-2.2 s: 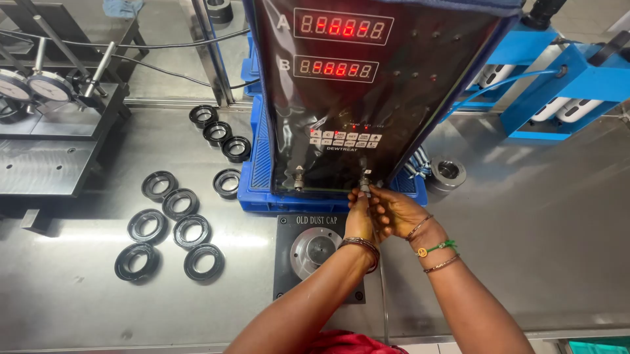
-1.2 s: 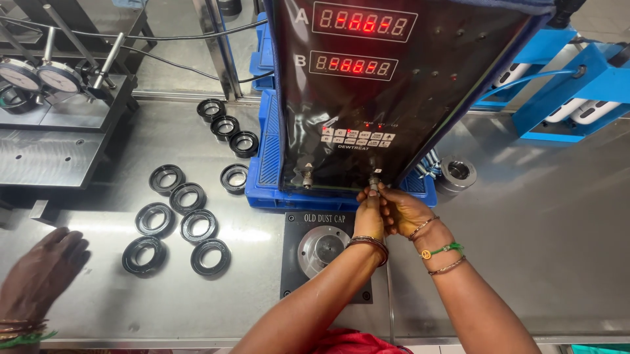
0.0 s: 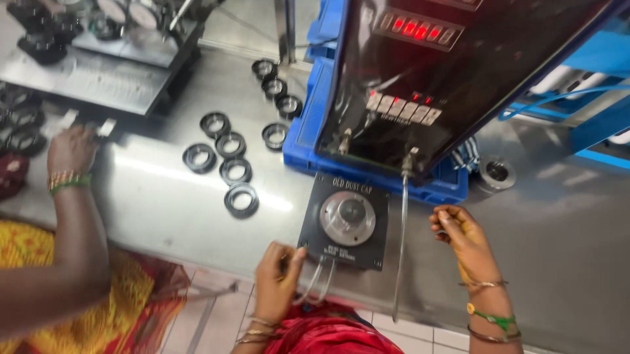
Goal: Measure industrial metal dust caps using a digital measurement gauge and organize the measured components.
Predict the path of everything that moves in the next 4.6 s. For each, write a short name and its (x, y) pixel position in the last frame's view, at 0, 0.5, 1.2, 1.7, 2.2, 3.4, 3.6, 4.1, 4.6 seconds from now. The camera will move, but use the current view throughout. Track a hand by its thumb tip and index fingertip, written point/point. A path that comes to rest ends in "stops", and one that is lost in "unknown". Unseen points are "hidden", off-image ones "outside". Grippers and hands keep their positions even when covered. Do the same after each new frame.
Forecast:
black gauge fixture with round steel plug: (346, 220) (346, 220) (369, 237) (376, 226) (388, 215) (319, 226) (312, 228) stops
clear air hose with metal connector: (311, 282) (323, 278) outside outside outside outside outside (373, 337) (350, 314)
left hand: (303, 252)/(295, 261) (312, 312)/(308, 299) (291, 321)/(303, 311) (310, 347)/(310, 345) (344, 339)/(348, 337) (288, 208)/(289, 205) (279, 227)/(276, 210) (158, 177)/(163, 169) (249, 208)/(250, 199)
right hand: (441, 217)/(435, 212) (318, 347)/(325, 338) outside unknown

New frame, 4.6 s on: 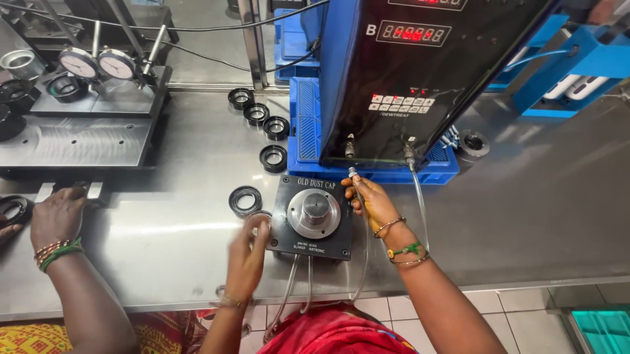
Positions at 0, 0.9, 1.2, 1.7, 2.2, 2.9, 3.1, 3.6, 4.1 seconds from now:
black gauge fixture with round steel plug: (312, 215) (317, 227) (335, 227) stops
clear air hose with metal connector: (360, 285) (359, 272) (358, 272) (356, 263) stops
left hand: (243, 221)/(241, 214) (281, 223)/(281, 218) (325, 162)/(325, 161) (359, 148)/(357, 149) (356, 145)/(356, 151) (353, 146)/(357, 154) stops
right hand: (357, 177)/(346, 185) (355, 164)/(345, 173) (359, 161)/(349, 168) (358, 161)/(347, 164) (359, 157)/(350, 165) stops

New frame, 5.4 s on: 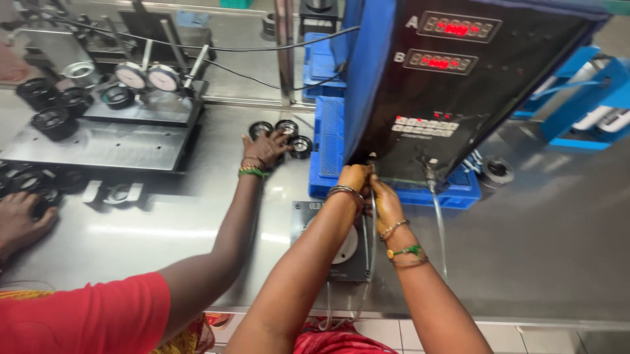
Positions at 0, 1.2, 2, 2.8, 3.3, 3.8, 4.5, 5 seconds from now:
clear air hose with metal connector: (369, 283) (372, 269) (369, 283) (372, 276) (374, 275) (372, 276) (370, 282) (366, 283)
left hand: (370, 164)/(372, 171) (378, 157)/(379, 166) (375, 160)/(377, 169) (374, 167)/(384, 177) stops
right hand: (374, 177)/(365, 182) (381, 171)/(372, 177) (378, 171)/(367, 175) (382, 163)/(372, 173) (376, 161)/(365, 169) (376, 162)/(369, 170) (378, 161)/(369, 170) (377, 166)/(369, 174)

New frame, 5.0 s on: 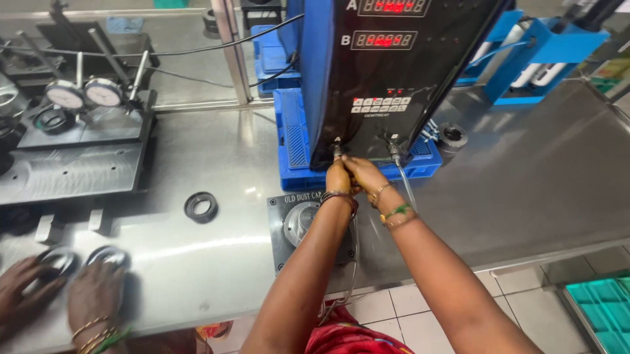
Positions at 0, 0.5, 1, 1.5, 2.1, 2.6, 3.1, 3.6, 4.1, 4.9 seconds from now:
clear air hose with metal connector: (354, 270) (403, 145) stops
clear air hose with metal connector: (408, 192) (408, 192) (382, 231) (398, 224) stops
left hand: (340, 158)/(351, 164) (387, 171)/(391, 172) (374, 136)/(383, 147) (370, 149)/(375, 157) (404, 101)/(392, 100) (405, 86)/(371, 57) (402, 83)/(373, 57) (401, 82)/(371, 58) (406, 82)/(372, 57) (406, 85)/(371, 62)
right hand: (346, 156)/(339, 164) (413, 158)/(401, 162) (379, 132)/(378, 144) (426, 63)/(416, 66) (406, 38)/(391, 32) (435, 73)/(421, 64) (453, 93)/(439, 83) (437, 42)/(425, 29) outside outside

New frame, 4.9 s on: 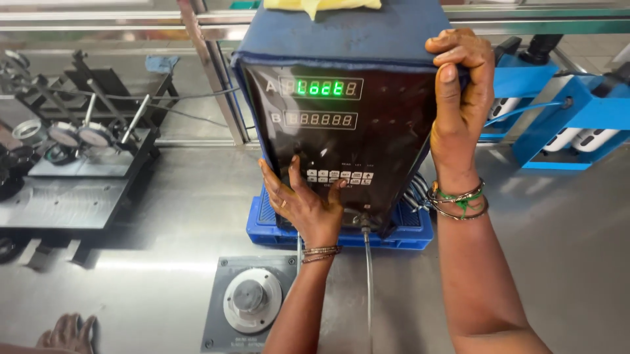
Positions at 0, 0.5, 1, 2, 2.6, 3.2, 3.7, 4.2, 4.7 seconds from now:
left hand: (345, 177)/(293, 156) (343, 177)/(294, 156) (343, 179)/(295, 155) (342, 180)/(295, 157) (343, 180)/(296, 156) (342, 179)/(295, 156) (331, 206)/(299, 176) outside outside
right hand: (443, 65)/(437, 67) (445, 68)/(441, 68) (444, 69)/(442, 64) (444, 71)/(442, 67) (443, 70)/(441, 66) (443, 68)/(441, 64) (440, 67)/(437, 63) (431, 75)/(434, 58) (396, 160)/(441, 135)

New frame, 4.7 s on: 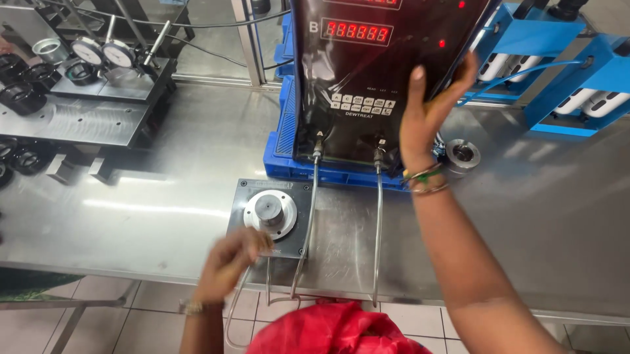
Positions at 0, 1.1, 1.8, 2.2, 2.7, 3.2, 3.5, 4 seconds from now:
left hand: (259, 245)/(261, 252) (264, 177)/(272, 189) (265, 193)/(263, 186) (281, 226)/(269, 188) (276, 229)/(269, 192) (293, 211)/(244, 194) (286, 210)/(245, 193) (254, 193)/(239, 185)
right hand: (420, 69)/(465, 48) (391, 149)/(400, 143) (389, 152)/(399, 145) stops

